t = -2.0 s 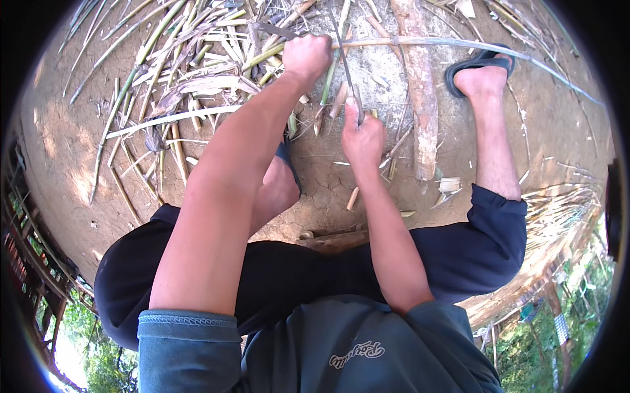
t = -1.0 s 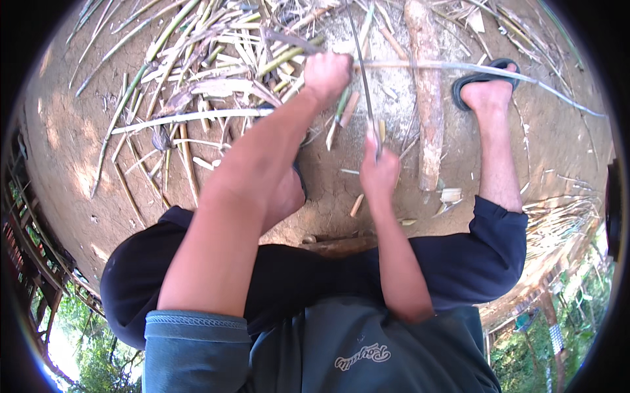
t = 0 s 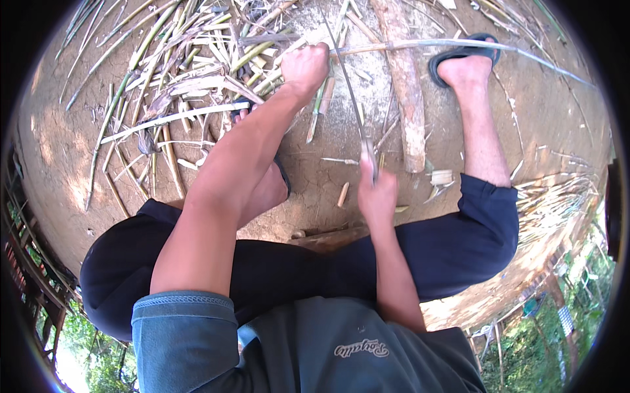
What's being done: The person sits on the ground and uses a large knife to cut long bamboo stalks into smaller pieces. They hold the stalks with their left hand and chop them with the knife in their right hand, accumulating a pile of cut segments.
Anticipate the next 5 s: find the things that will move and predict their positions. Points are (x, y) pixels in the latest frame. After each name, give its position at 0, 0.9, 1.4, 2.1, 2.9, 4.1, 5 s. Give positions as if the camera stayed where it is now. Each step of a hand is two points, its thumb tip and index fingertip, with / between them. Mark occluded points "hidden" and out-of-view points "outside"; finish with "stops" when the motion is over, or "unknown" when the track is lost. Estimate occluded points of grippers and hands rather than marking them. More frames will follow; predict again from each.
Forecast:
hand saw with wooden handle: (354, 103) (364, 119) (365, 140) (359, 133) (371, 123) (372, 128) (321, 133)
long pale grey bamboo stalk: (433, 42) (472, 71) (477, 86) (474, 88) (456, 100) (478, 108) (573, 99)
left hand: (321, 60)/(318, 60) (329, 76)/(322, 78) (327, 91)/(320, 91) (328, 98)/(316, 100) (338, 100)/(336, 101) (344, 113)/(338, 115) (182, 48)/(168, 53)
right hand: (469, 70)/(443, 68) (377, 185)/(380, 190) (379, 210)/(375, 217) (373, 196)/(371, 211) (384, 201)/(384, 217) (384, 197)/(380, 214) (342, 191)/(356, 185)

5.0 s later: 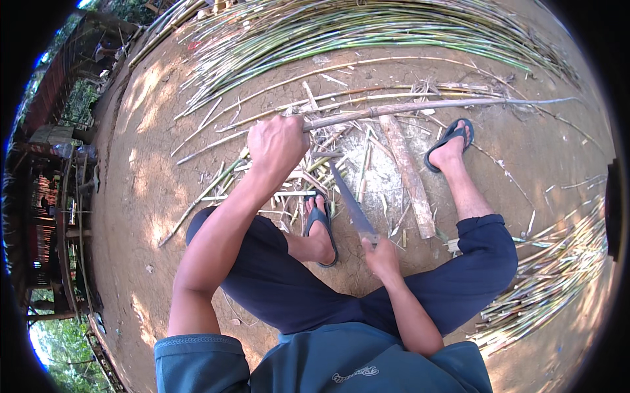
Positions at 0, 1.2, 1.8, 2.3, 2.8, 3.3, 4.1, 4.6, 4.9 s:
long pale grey bamboo stalk: (433, 104) (365, 135) (396, 158) (549, 236) (535, 278) (556, 319) hidden hidden hidden
long tan bamboo stalk: (364, 99) (364, 99) (364, 99) (364, 99) (364, 99) (364, 99) (364, 99) (364, 99) (405, 63)
short bamboo offcut with husk: hidden hidden (259, 215) (215, 136) (383, 136) (345, 142) (351, 177) hidden hidden
left hand: (298, 132)/(293, 134) (240, 172)/(240, 172) (273, 205)/(260, 227) (230, 128)/(220, 148) (386, 147)/(373, 139) (344, 155)/(340, 150) (345, 180)/(351, 178) (304, 114)/(306, 106) (330, 103)/(325, 100)
right hand: (365, 238)/(377, 239) (327, 165)/(373, 150) (328, 190)/(377, 176) (552, 241)/(556, 220) (521, 283)/(518, 280) (541, 320)/(542, 317) (514, 265)/(522, 266) (520, 256)/(524, 258) (514, 252)/(520, 254)

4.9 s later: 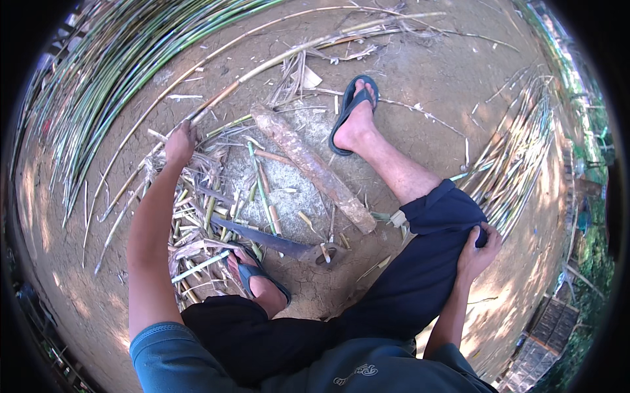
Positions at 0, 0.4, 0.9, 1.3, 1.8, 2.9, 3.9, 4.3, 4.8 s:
hand saw with wooden handle: (281, 244) (281, 244) (281, 244) (281, 244) (281, 244) (325, 298) (299, 235) (304, 239) (310, 240)
long tan bamboo stalk: (276, 61) outside (384, 146) (355, 132) (379, 179) (331, 159) (339, 158) (340, 151) (336, 152)
clump of dry bamboo husk: hidden hidden (350, 189) (140, 182) (129, 265) stops
left hand: (193, 128)/(186, 127) (294, 26)/(279, 30) (454, 210)/(461, 197) (142, 229)/(138, 220) (225, 218)/(214, 213) (221, 185)/(220, 174) (257, 199)/(251, 199) (250, 173)/(249, 184) (250, 175)/(251, 188)
right hand: (478, 225)/(483, 223) (475, 228)/(482, 225) (516, 192)/(505, 177) (546, 145)/(542, 138) (319, 224)/(321, 209) (356, 325)/(366, 312) (335, 270)/(338, 271) (331, 269)/(329, 275) (340, 276)/(347, 289)

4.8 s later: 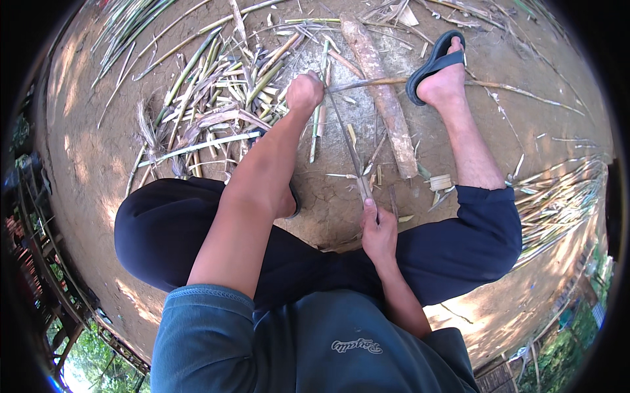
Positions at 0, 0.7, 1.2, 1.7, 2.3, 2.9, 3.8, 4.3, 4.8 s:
hand saw with wooden handle: (351, 150) (346, 132) (352, 140) (350, 149) (337, 120) (334, 108) (342, 108) (348, 140) (365, 163)
long tan bamboo stalk: (413, 81) (407, 78) (408, 79) (406, 77) (404, 78) (406, 76) (410, 78) (404, 75) (401, 70)
left hand: (313, 71)/(307, 86) (310, 75)/(304, 89) (316, 89)/(315, 91) (313, 80)/(309, 86) (316, 83)/(310, 84) (318, 80)/(311, 81) (321, 78)/(315, 83) (316, 87)/(308, 87) (311, 72)/(304, 75)
right hand: (366, 200)/(365, 221) (360, 172)/(362, 197) (371, 192)/(371, 216) (372, 206)/(371, 230) (360, 157)/(362, 183) (353, 145)/(356, 171) (351, 136)/(354, 158) (357, 172)/(360, 195) (373, 205)/(371, 221)

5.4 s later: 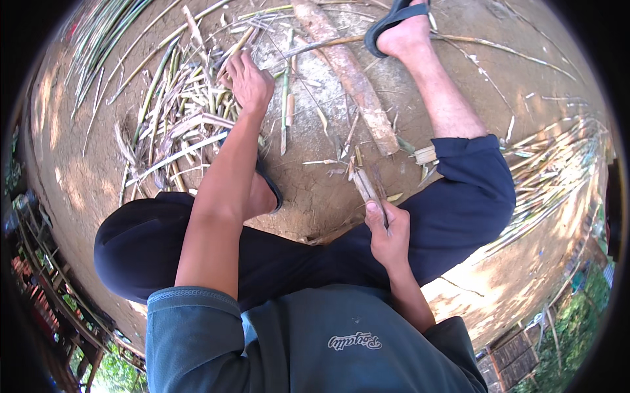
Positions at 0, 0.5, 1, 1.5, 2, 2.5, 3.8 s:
hand saw with wooden handle: (340, 147) (488, 197) (548, 263) (561, 240) (506, 106) (511, 154) (524, 296)
long tan bamboo stalk: (366, 38) (441, 31) (581, 150) (558, 157) (548, 160) (548, 160) hidden
long yellow-brown bamboo stalk: hidden outside outside outside outside outside (426, 14)
left hand: (262, 68)/(250, 54) (323, 42)/(308, 40) (544, 144)/(530, 132) (393, 26)/(389, 24) (204, 25)/(199, 18) (213, 44)/(205, 39) (193, 77)/(184, 77)
right hand: (368, 203)/(370, 217) (446, 287)/(428, 287) (472, 331)/(455, 319) (489, 302)/(469, 302) (464, 227)/(452, 240) (472, 263)/(450, 256) (514, 316)/(509, 324)

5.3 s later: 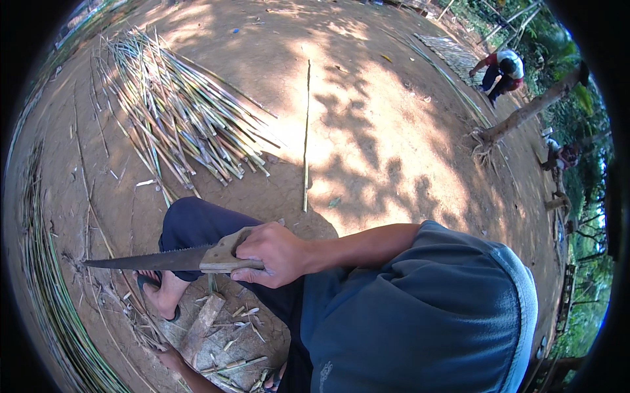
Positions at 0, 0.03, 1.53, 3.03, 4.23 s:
hand saw with wooden handle: (177, 260) (173, 264) (223, 360) (229, 365) (231, 359)
long yellow-brown bamboo stalk: (106, 246) (103, 248) (166, 326) (170, 338) (171, 341)
left hand: (162, 344)/(152, 349) (166, 349)/(158, 355) (221, 360)/(221, 363) (220, 364)/(225, 367) (219, 366)/(225, 368)
right hand: (239, 279)/(255, 263) (238, 282)/(253, 266) (246, 340)/(255, 328) (244, 354)/(254, 340) (251, 347)/(263, 335)

